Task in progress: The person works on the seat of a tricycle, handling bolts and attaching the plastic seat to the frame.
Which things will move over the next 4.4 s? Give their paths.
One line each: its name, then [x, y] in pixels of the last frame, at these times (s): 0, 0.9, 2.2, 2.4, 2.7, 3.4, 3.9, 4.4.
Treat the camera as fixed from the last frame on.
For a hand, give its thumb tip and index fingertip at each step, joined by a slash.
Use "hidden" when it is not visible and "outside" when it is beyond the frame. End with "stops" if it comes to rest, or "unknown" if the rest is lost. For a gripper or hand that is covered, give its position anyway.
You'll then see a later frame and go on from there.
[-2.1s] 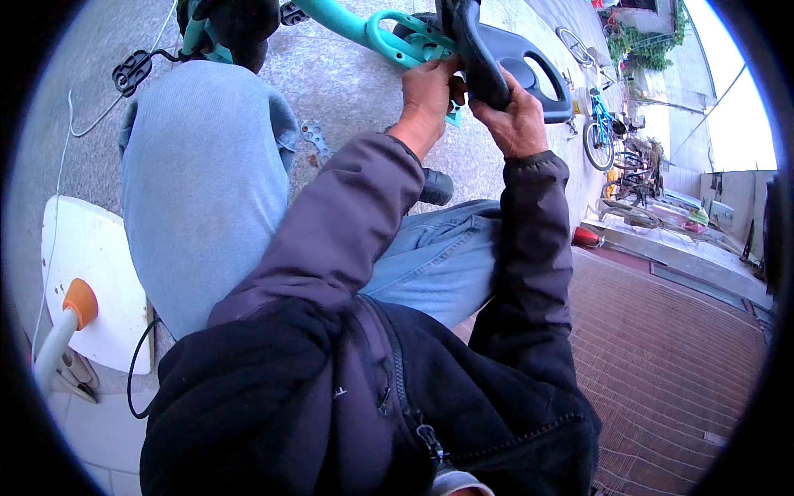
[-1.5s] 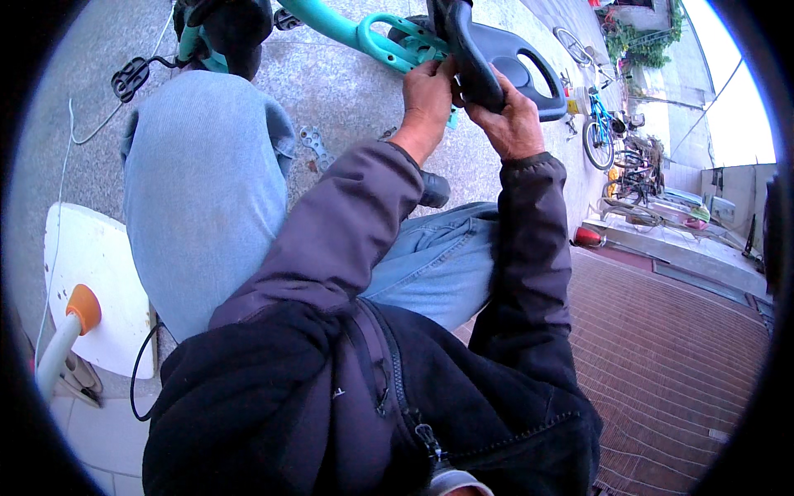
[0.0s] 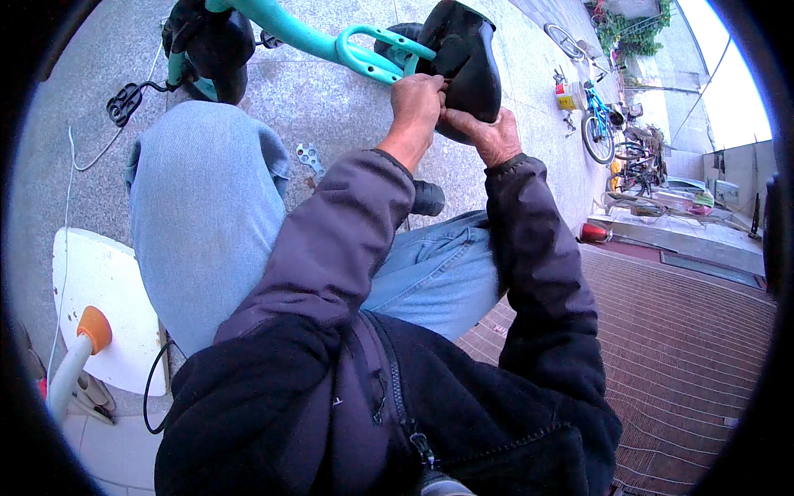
black plastic tricycle seat: [466, 64] [469, 60] [470, 55] [466, 55] [477, 49] [477, 50] [476, 62] [471, 64]
left hand: [440, 75]/[448, 82] [434, 78]/[433, 93] [405, 86]/[412, 86] [397, 85]/[402, 82] [416, 91]/[417, 88] [420, 93]/[421, 91] [413, 96]/[416, 96] [409, 96]/[411, 88]
right hand: [449, 115]/[450, 98] [443, 107]/[452, 80] [426, 108]/[430, 62] [419, 108]/[427, 62] [471, 91]/[477, 67] [471, 98]/[481, 70] [431, 126]/[437, 78] [422, 127]/[429, 81]

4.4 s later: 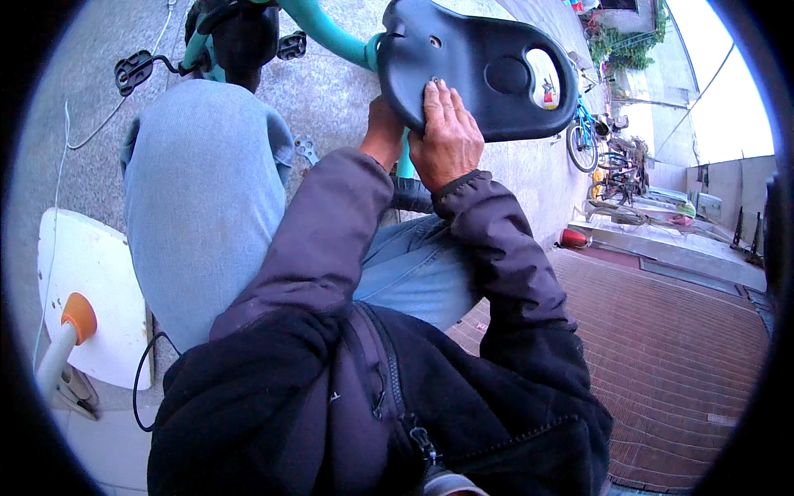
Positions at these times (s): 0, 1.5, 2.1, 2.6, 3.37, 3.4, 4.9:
black plastic tricycle seat: [474, 69] [463, 70] [465, 73] [452, 78] [457, 77] [458, 79] [465, 66]
long metal bolt: [435, 79] [418, 73] [419, 74] [426, 78] stops
left hand: [407, 96]/[409, 88] [401, 110]/[402, 84] [415, 95]/[419, 71] [419, 89]/[424, 64] [423, 94]/[431, 67] [421, 94]/[429, 67] [386, 56]/[372, 73]
right hand: [422, 126]/[433, 82] [400, 120]/[416, 76] [401, 121]/[417, 82] [533, 123]/[527, 126] [453, 109]/[453, 100] [447, 105]/[446, 97] [432, 80]/[431, 81]

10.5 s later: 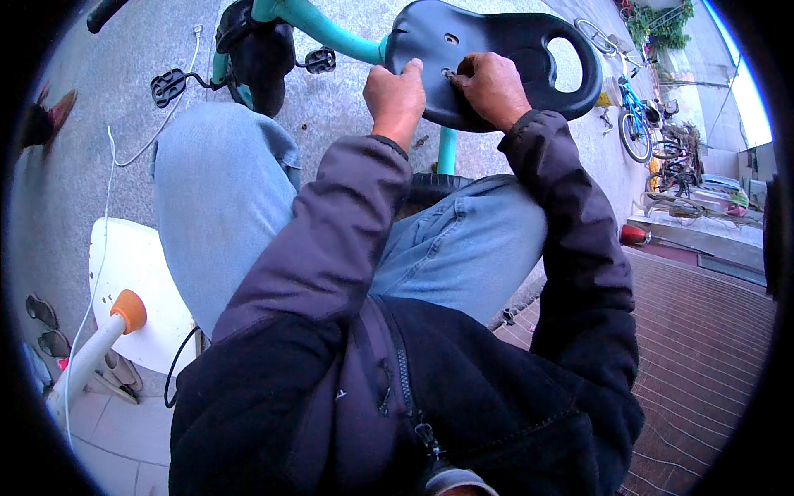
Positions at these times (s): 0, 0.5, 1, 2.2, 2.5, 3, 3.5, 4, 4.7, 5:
long metal bolt: [450, 76] [451, 74] [462, 66] [431, 49] [433, 51] [469, 60] hidden hidden [475, 73] [463, 66]
small metal washer: [448, 74] [448, 73] [416, 51] [417, 52] [421, 55] [438, 64] [441, 68] stops
right hand: [455, 75]/[461, 73] [451, 75]/[463, 71] [476, 59]/[483, 57] [445, 45]/[441, 39] [445, 48]/[444, 42] [474, 49]/[476, 45] [431, 55]/[443, 54] [449, 59]/[452, 53] [474, 58]/[475, 59] [466, 54]/[467, 58]

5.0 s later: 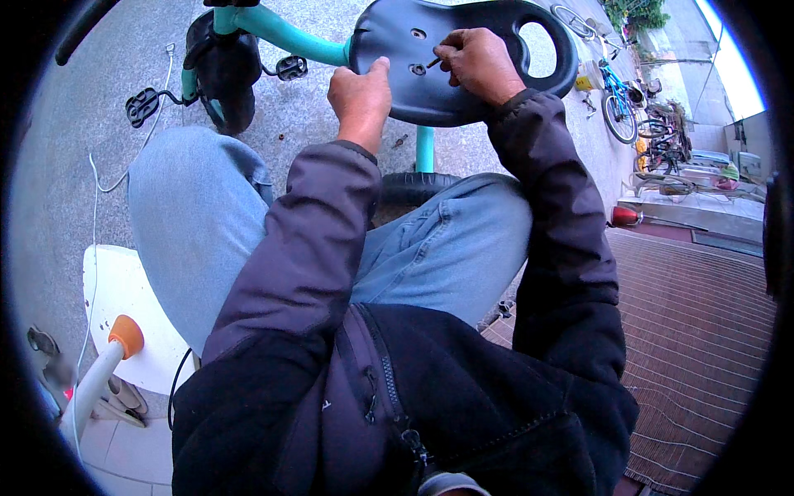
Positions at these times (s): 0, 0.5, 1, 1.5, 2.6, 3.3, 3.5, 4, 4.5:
long metal bolt: [435, 62] [427, 68] [420, 66] [417, 61] [422, 66] [420, 67] hidden hidden hidden
left hand: [378, 65]/[367, 73] [387, 61]/[369, 74] [385, 60]/[366, 74] [387, 62]/[367, 74] [386, 61]/[367, 73] [388, 61]/[368, 71] [382, 60]/[364, 71] [380, 60]/[370, 69] [410, 97]/[407, 82]
right hand: [438, 50]/[439, 53] [435, 57]/[435, 58] [422, 59]/[424, 54] [422, 59]/[422, 51] [426, 61]/[435, 60] [425, 65]/[432, 72] [422, 64]/[429, 69] stops

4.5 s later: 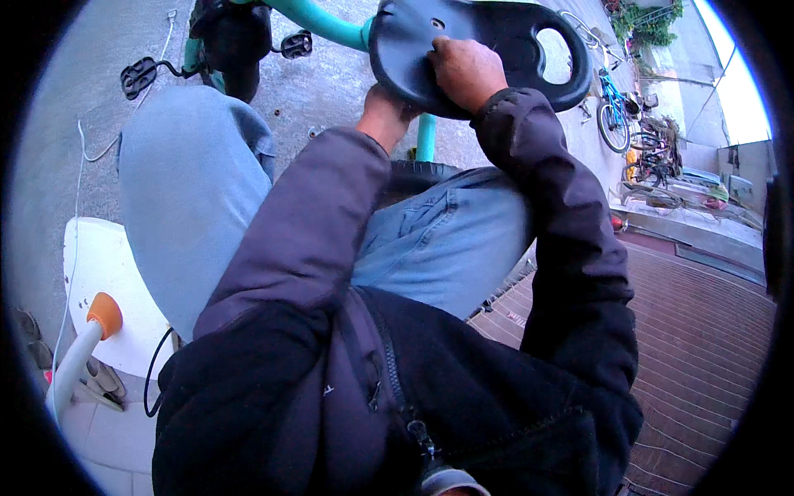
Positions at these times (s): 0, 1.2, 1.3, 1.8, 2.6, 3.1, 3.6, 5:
left hand: [419, 85]/[417, 70] [418, 72]/[425, 68] [422, 81]/[427, 74] [417, 77]/[426, 76] [408, 68]/[416, 63] stops
right hand: [438, 55]/[442, 57] [440, 54]/[450, 60] [439, 54]/[449, 59] [447, 53]/[448, 51] [450, 53]/[452, 51] [439, 46]/[445, 39] [437, 51]/[440, 47] [438, 47]/[438, 45]

